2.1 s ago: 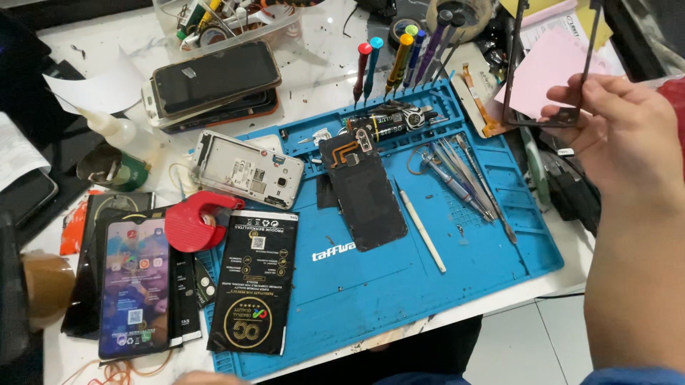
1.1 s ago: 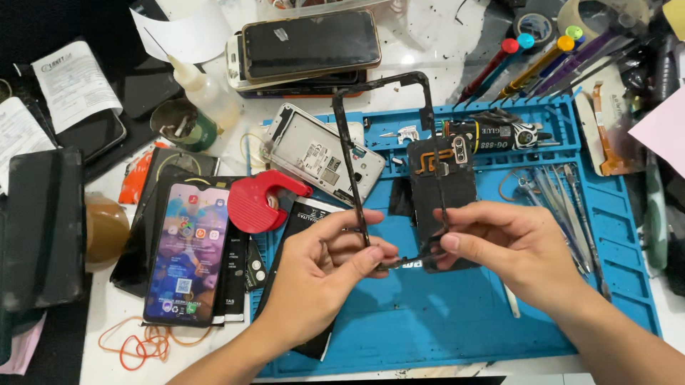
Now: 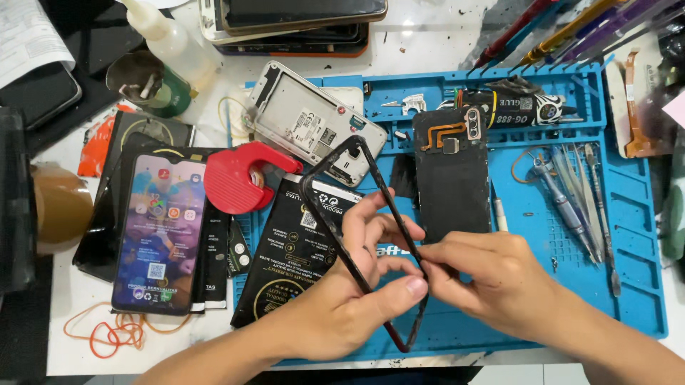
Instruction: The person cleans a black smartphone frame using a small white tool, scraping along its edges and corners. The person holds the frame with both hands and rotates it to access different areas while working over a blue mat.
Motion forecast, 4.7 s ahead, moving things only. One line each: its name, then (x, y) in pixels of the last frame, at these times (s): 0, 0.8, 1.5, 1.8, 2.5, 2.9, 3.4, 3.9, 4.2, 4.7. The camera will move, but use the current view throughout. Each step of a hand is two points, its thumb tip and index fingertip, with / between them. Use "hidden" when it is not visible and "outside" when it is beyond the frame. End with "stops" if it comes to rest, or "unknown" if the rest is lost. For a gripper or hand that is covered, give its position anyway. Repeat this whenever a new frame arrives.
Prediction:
black smartphone frame: (369, 241) (377, 242) (369, 227) (350, 208) (367, 221) (390, 241) (419, 280) (422, 285) stops
small white scraping tool: (501, 222) (501, 222) (501, 222) (501, 222) (522, 204) (496, 218) (528, 251) (535, 243) (530, 247) (517, 244)
left hand: (414, 283)/(393, 193) (423, 289)/(394, 199) (398, 256)/(401, 184) (384, 240)/(389, 171) (308, 178)/(421, 197) (353, 198)/(442, 231) (412, 251)/(424, 191) (420, 287)/(427, 205) (412, 302)/(416, 198) (411, 296)/(430, 198)
right hand: (424, 264)/(420, 255) (419, 265)/(421, 257) (441, 247)/(435, 260) (500, 211)/(519, 218) (524, 208)/(501, 181) (501, 215)/(469, 195) (466, 235)/(451, 224) (465, 231)/(459, 219) (456, 230)/(450, 220) (451, 228)/(446, 221)

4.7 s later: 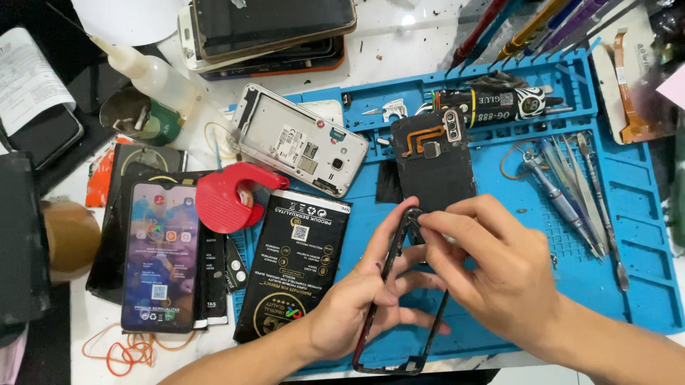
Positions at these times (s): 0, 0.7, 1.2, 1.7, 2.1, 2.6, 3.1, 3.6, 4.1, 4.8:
black smartphone frame: (404, 292) (406, 294) (404, 299) (406, 305) (407, 307) (402, 308) (403, 311) (400, 313) (400, 313) (402, 321)
small white scraping tool: (471, 250) (480, 245) (465, 243) (456, 235) (460, 228) (452, 237) (459, 242) (449, 242) (445, 248) (454, 242)
left hand: (397, 301)/(413, 201) (404, 291)/(408, 207) (404, 286)/(416, 214) (406, 291)/(418, 218) (407, 287)/(419, 219) (406, 287)/(419, 220) (407, 286)/(420, 220) (407, 283)/(418, 224) (407, 284)/(418, 225) (403, 302)/(423, 230)
right hand: (432, 231)/(426, 224) (424, 233)/(416, 232) (427, 230)/(414, 232) (420, 229)/(413, 239) (420, 237)/(412, 239) (416, 238)/(406, 236) (422, 238)/(411, 242) (416, 244)/(408, 240) (418, 240)/(410, 242) (421, 250)/(412, 249)

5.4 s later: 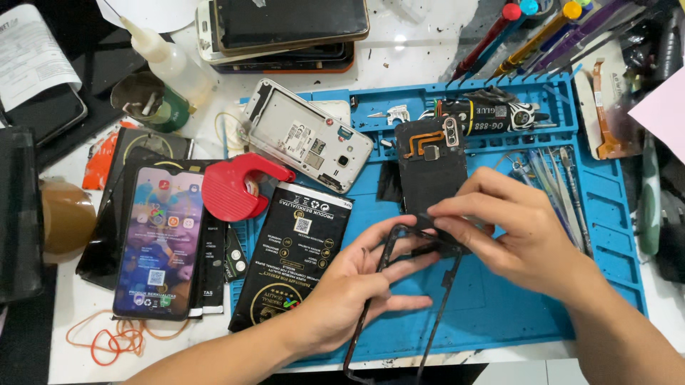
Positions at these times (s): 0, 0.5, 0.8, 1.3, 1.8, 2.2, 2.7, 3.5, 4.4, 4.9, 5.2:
black smartphone frame: (402, 306) (381, 270) (382, 269) (417, 269) (420, 266) (421, 266) (429, 270) (423, 271) (421, 254) (417, 241) (416, 232)
small white scraping tool: (482, 221) (449, 213) (459, 227) (477, 216) (485, 219) (481, 212) (472, 224) (483, 215) (505, 200) (518, 174) (497, 200)
left hand: (391, 298)/(417, 222) (369, 234)/(371, 180) (370, 234)/(373, 179) (367, 238)/(379, 184) (368, 237)/(378, 189) (373, 240)/(378, 189) (396, 262)/(394, 211) (389, 257)/(384, 212) (368, 240)/(362, 201) (367, 233)/(357, 196) (370, 231)/(360, 196)
right hand: (443, 219)/(432, 210) (453, 205)/(430, 195) (432, 228)/(412, 200) (451, 215)/(444, 186) (467, 210)/(454, 188) (455, 213)/(449, 188) (447, 213)/(447, 214) (444, 210)/(439, 208) (465, 190)/(460, 184) (498, 173)/(492, 136) (449, 215)/(429, 191)

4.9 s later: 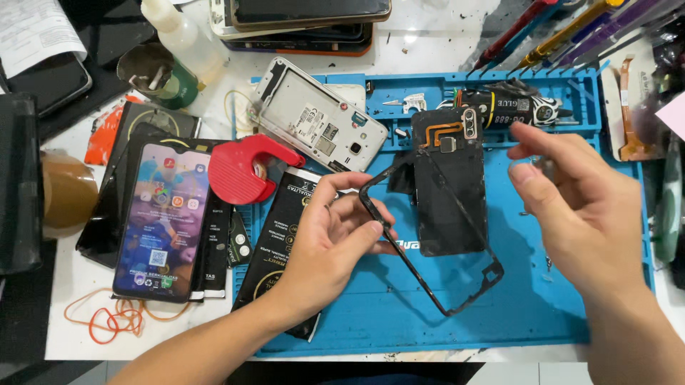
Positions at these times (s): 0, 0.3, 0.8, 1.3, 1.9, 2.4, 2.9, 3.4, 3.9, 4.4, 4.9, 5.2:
black smartphone frame: (431, 235) (431, 226) (443, 242) (437, 245) (436, 247) (443, 251) (441, 247) (437, 243) (441, 248) (437, 234) (438, 231) (443, 235)
small white scraping tool: (542, 171) (519, 196) (479, 240) (477, 243) (469, 246) (473, 257) (459, 261) (453, 262) (451, 261) (445, 260) stops
left hand: (379, 224)/(371, 185) (384, 222)/(374, 185) (392, 230)/(400, 195) (386, 234)/(395, 204) (386, 233)/(396, 200) (389, 233)/(399, 202) (388, 231)/(399, 199) (386, 229)/(395, 197) (385, 233)/(397, 200) (382, 224)/(387, 192) stops
right hand: (521, 169)/(517, 130) (467, 210)/(448, 184) (422, 234)/(417, 232) (415, 243)/(417, 242) (411, 243)/(411, 241) (415, 253)/(412, 244) (423, 260)/(415, 249) (414, 255)/(407, 246) (410, 256)/(404, 250) (417, 256)/(410, 238) (417, 255)/(417, 247) (413, 253)/(412, 245)

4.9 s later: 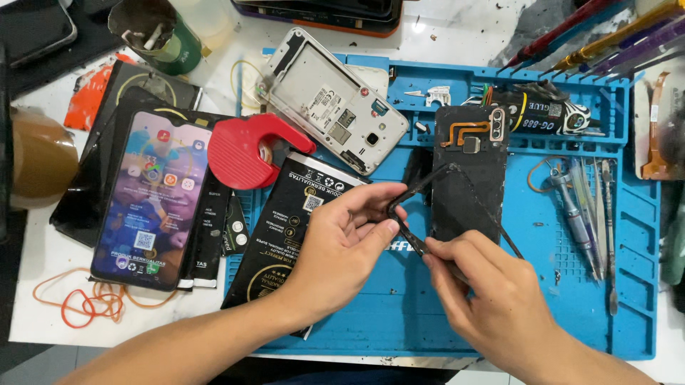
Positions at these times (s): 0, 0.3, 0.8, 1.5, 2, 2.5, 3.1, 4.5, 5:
right hand: (431, 261)/(431, 253) (427, 259)/(427, 251) (425, 257)/(427, 253) (428, 261)/(427, 252) (429, 260)/(426, 248) (431, 258)/(420, 244) (436, 265)/(430, 255) stops

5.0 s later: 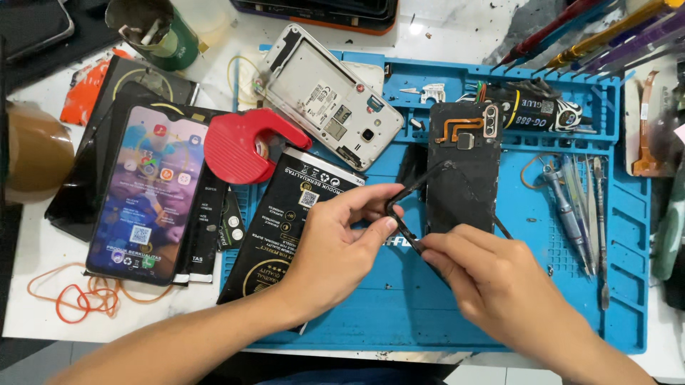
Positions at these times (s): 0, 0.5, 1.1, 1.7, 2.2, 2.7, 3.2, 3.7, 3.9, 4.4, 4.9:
black smartphone frame: (457, 238) (456, 241) (450, 239) (460, 242) (451, 243) (453, 229) (455, 223) (447, 230) (442, 226) (430, 248) (423, 258)
small white scraping tool: (463, 267) (461, 267) (460, 263) (468, 261) (476, 268) (539, 245) (566, 182) (561, 193) (534, 211) (462, 261) (463, 258)
left hand: (393, 221)/(402, 190) (392, 222)/(402, 193) (390, 218)/(397, 186) (403, 230)/(411, 193) (398, 224)/(403, 189) (391, 216)/(399, 182) (392, 214)/(397, 181) (383, 211)/(394, 181) (378, 203)/(390, 171) (382, 211)/(398, 181) (376, 231)/(390, 203)
right hand: (430, 258)/(420, 245) (424, 255)/(418, 245) (422, 247)/(418, 240) (419, 248)/(429, 260) (428, 252)/(437, 262) (496, 227)/(485, 223) (534, 164)/(546, 165) (515, 190)/(519, 172) (527, 201)/(512, 149) (421, 260)/(412, 247) (409, 255)/(407, 244)

